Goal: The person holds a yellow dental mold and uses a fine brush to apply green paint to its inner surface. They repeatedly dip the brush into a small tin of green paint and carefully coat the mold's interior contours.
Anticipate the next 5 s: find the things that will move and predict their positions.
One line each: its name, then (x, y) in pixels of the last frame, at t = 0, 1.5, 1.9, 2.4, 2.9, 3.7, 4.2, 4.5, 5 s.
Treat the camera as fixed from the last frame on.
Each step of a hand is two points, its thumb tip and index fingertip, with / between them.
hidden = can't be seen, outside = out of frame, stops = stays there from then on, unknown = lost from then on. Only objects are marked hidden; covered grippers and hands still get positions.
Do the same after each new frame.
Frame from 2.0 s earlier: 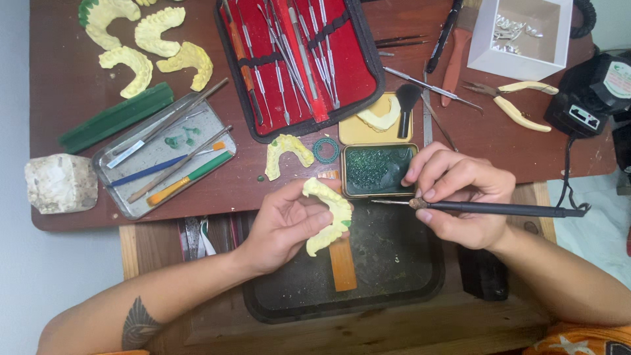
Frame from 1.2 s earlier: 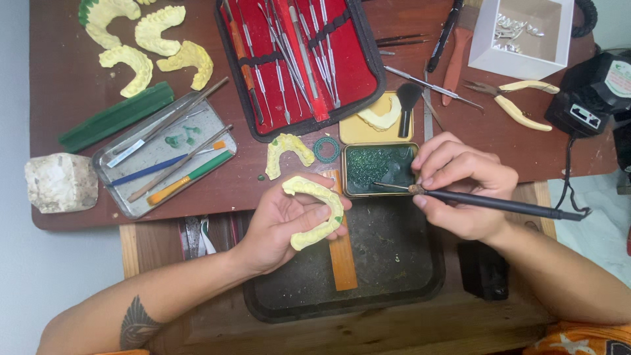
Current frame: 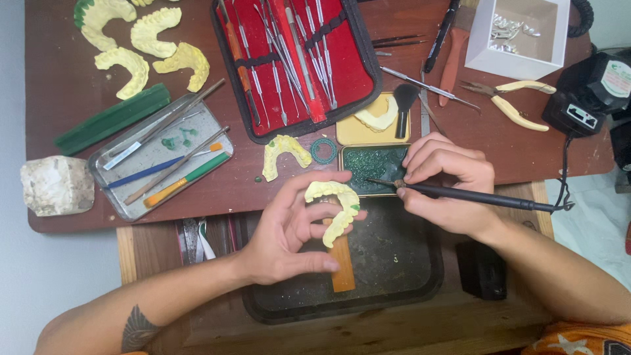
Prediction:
left hand: (343, 267)/(334, 172) (299, 224)/(330, 171) (319, 229)/(319, 158) (328, 230)/(316, 158) (327, 228)/(317, 157) (325, 221)/(315, 157) stops

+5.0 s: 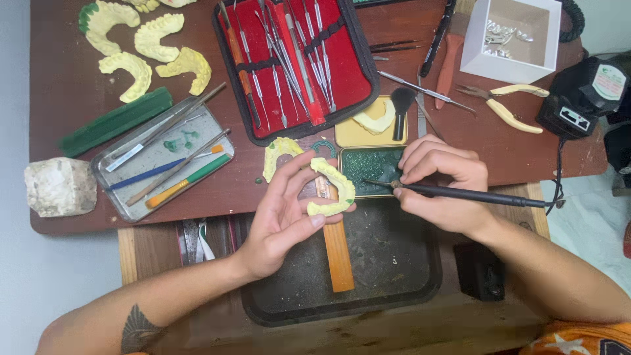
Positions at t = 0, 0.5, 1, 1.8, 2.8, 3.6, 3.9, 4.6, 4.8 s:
yellow dental mold with green spot: (345, 194) (346, 194) (346, 194) (346, 203) (350, 213) (350, 215) stops
black corded wax pen with fine tip: (462, 194) (461, 194) (461, 194) (471, 210) (467, 220) (462, 202) (455, 199) (454, 215) (454, 219)
left hand: (322, 218)/(314, 155) (322, 219)/(314, 154) (322, 218)/(314, 154) (320, 223)/(320, 157) (317, 225)/(328, 170) (319, 230)/(328, 163) (317, 230)/(333, 172) stops
right hand: (391, 183)/(407, 186) (389, 185)/(405, 184) (390, 183)/(404, 184) (414, 212)/(427, 194) (410, 228)/(421, 215) (408, 214)/(413, 194) (407, 216)/(406, 186) (412, 229)/(415, 208) (413, 236)/(417, 214)

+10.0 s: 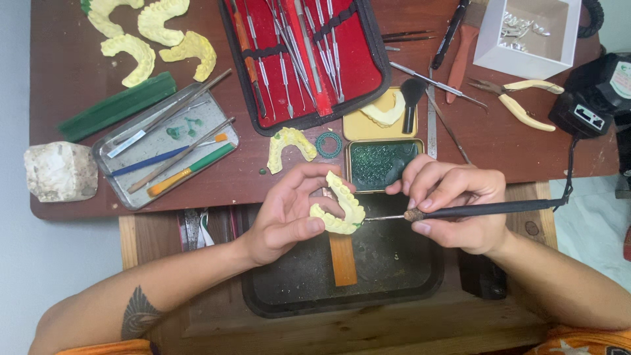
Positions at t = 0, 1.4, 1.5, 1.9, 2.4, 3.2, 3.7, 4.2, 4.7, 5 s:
black corded wax pen with fine tip: (463, 211) (463, 214) (463, 214) (464, 214) (466, 212) (464, 214) (463, 214) (475, 204) (484, 193) (484, 193)
left hand: (322, 225)/(335, 172) (321, 224)/(331, 176) (321, 224)/(331, 176) (320, 224)/(332, 176) (320, 223)/(332, 177) (317, 223)/(341, 162) (317, 225)/(341, 164) (320, 237)/(341, 163) (335, 273)/(329, 200) (338, 271)/(332, 205)
right hand: (414, 227)/(426, 211) (416, 233)/(427, 216) (415, 233)/(426, 216) (416, 231)/(430, 216) (417, 229)/(431, 214) (413, 232)/(423, 216) (414, 231)/(424, 215) (430, 220)/(445, 204) (447, 210)/(458, 190) (449, 209)/(456, 189)

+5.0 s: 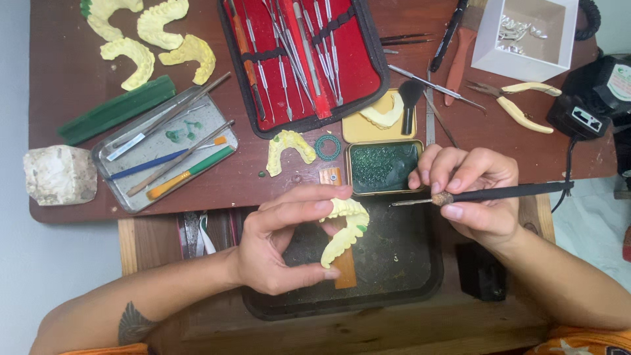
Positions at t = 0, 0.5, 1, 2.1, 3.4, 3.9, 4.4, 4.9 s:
yellow dental mold with green spot: (354, 224) (363, 224) (356, 201) (336, 197) (330, 197) (337, 203) (347, 206) (346, 205)
left hand: (337, 274)/(331, 208) (332, 261)/(321, 203) (330, 249)/(324, 168) (325, 207)/(328, 173) (321, 205)/(320, 187) (324, 215)/(341, 190) (336, 228)/(347, 190) (338, 231)/(351, 197)
right hand: (447, 211)/(454, 192) (449, 211)/(457, 190) (414, 185)/(427, 176) (401, 179)/(410, 176) stops

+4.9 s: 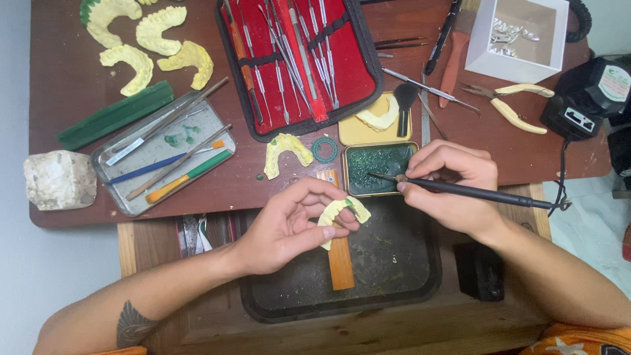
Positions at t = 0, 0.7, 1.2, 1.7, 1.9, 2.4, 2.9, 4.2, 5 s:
black corded wax pen with fine tip: (466, 191) (466, 191) (466, 192) (466, 192) (465, 191) (466, 191) (469, 192) (458, 206) (457, 205)
left hand: (335, 232)/(348, 199) (344, 249)/(351, 202) (343, 243)/(352, 203) stops
right hand: (400, 179)/(409, 178) (400, 178)/(408, 177) (400, 179)/(407, 176) (402, 178)/(409, 177) (401, 178)/(409, 177) (401, 179)/(408, 176) (401, 178)/(412, 174) (397, 220)/(413, 208) (397, 219)/(413, 207)

